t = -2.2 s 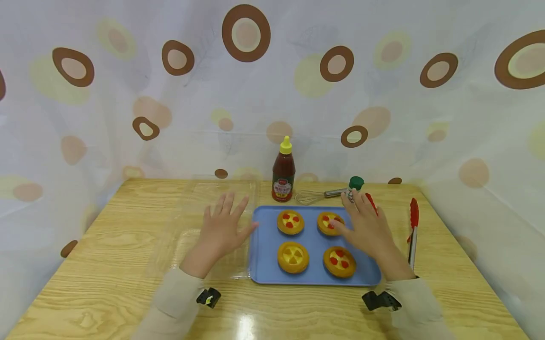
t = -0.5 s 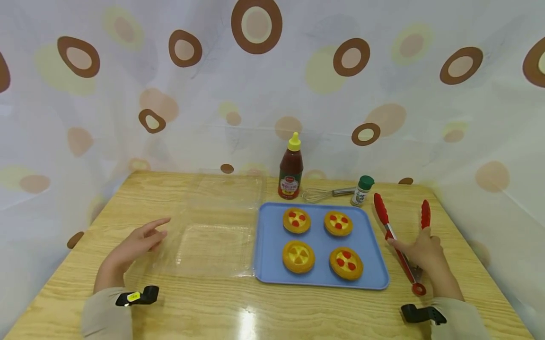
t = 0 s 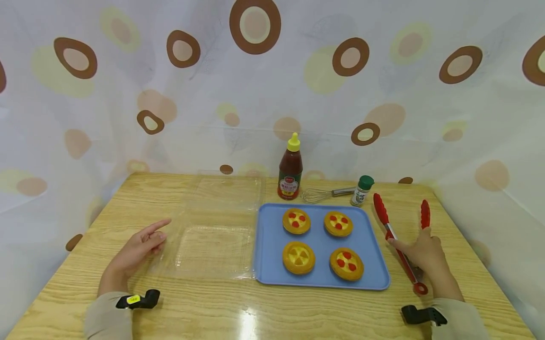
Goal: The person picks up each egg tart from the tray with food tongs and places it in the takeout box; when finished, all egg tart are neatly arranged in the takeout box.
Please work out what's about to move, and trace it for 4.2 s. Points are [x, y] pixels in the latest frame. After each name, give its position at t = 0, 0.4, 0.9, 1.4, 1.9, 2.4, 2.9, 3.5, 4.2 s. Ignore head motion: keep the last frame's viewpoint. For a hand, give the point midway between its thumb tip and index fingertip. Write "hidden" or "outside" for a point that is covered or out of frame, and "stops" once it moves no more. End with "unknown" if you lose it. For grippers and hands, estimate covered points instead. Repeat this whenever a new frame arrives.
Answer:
red-tipped metal food tongs: [390, 232] [389, 230] [393, 221] [393, 208] hidden [319, 228] [320, 235] [319, 241] [312, 244]
right hand: [409, 232] [407, 234] [416, 226] [427, 218] [399, 208] [354, 220] [339, 225] [337, 227] [335, 228]

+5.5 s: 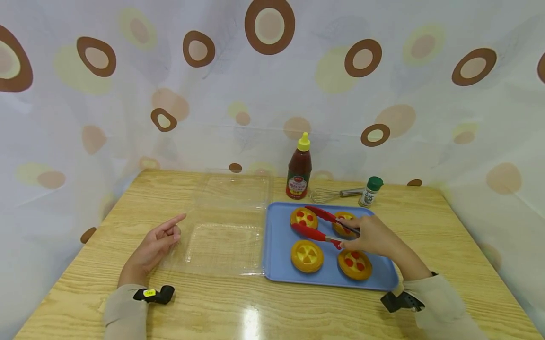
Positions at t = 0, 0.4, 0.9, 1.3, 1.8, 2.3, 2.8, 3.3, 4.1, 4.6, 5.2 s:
red-tipped metal food tongs: [332, 240] [332, 233] [309, 229] [274, 238] [244, 243] [237, 243] [236, 248] [241, 250] [271, 244] [297, 240] [335, 241]
egg tart with red topping: [304, 220] [303, 211] [275, 206] [241, 219] [214, 229] [210, 229] stops
right hand: [342, 229] [344, 225] [320, 221] [287, 226] [257, 231] [250, 230] [248, 233] [256, 233] [286, 229] [312, 226] [349, 229]

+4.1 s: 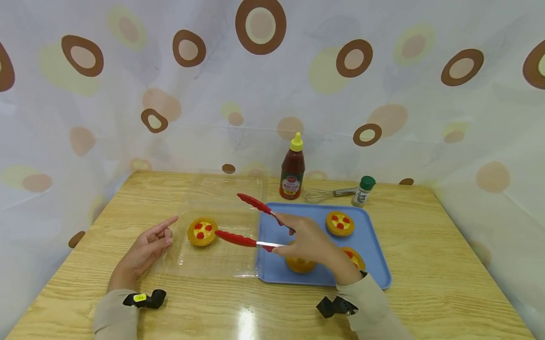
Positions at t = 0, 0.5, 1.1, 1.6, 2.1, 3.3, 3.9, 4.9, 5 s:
red-tipped metal food tongs: [264, 245] [290, 241] [329, 241] [350, 242] [365, 243] [372, 248] [372, 246] [351, 237] [344, 236]
egg tart with red topping: [340, 224] [340, 224] [340, 224] [340, 224] [340, 224] [339, 224] [339, 222] [316, 212] [310, 212]
right hand: [280, 229] [305, 227] [342, 229] [363, 230] [376, 231] [380, 237] [380, 238] [360, 228] [354, 227]

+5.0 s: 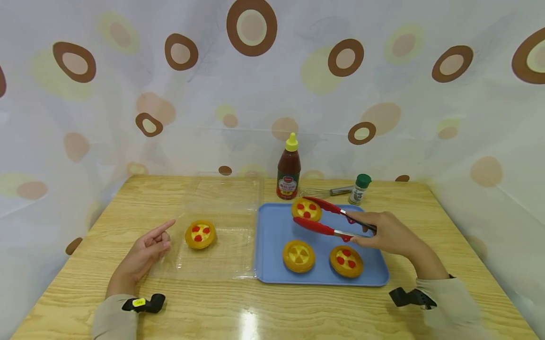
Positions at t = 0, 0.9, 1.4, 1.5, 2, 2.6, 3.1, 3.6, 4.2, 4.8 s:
red-tipped metal food tongs: [341, 234] [276, 238] [263, 243] [261, 243] [257, 242] [257, 247] [260, 249] [275, 254] [324, 268] [339, 275]
egg tart with red topping: [307, 212] [239, 223] [232, 226] [230, 227] [229, 229] [230, 235] stops
right hand: [351, 225] [286, 228] [273, 231] [272, 231] [267, 231] [266, 232] [271, 233] [288, 236] [334, 247] [348, 256]

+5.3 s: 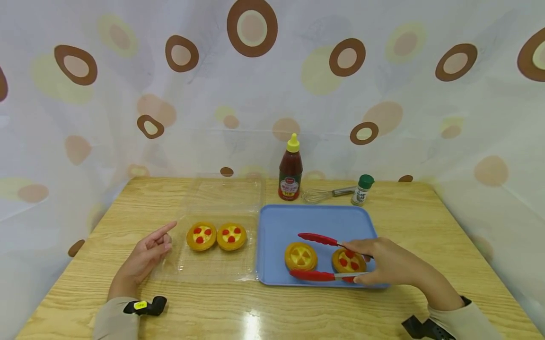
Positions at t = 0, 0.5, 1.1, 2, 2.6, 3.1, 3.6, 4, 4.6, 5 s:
red-tipped metal food tongs: [342, 276] [343, 275] [342, 271] [306, 261] [263, 256] [242, 259] [236, 262] stops
egg tart with yellow topping: [301, 257] [300, 257] [299, 252] [260, 245] [220, 248] [203, 253] [198, 256] [199, 255] [197, 258] [196, 260]
right hand: [350, 258] [350, 260] [350, 257] [317, 247] [274, 243] [253, 244] stops

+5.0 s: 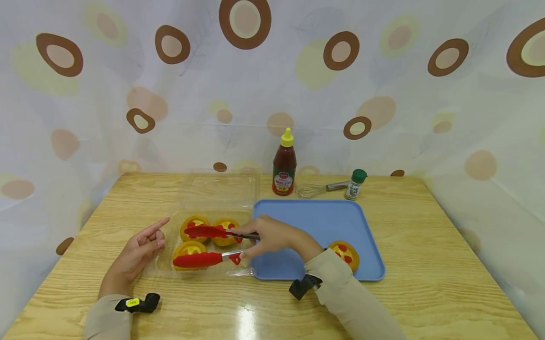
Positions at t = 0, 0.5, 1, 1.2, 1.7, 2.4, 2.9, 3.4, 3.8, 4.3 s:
red-tipped metal food tongs: [230, 255] [243, 260] [273, 261] [285, 259] [321, 258] [371, 274] [383, 277] [381, 275] [373, 270] [339, 258]
egg tart with red topping: [344, 256] [344, 256] [344, 256] [344, 256] [344, 256] [344, 256] [344, 256] [336, 261] [325, 255] [289, 245]
right hand: [243, 241] [255, 243] [284, 242] [295, 242] [331, 241] [379, 257] [390, 262] [389, 263] [380, 258] [347, 246]

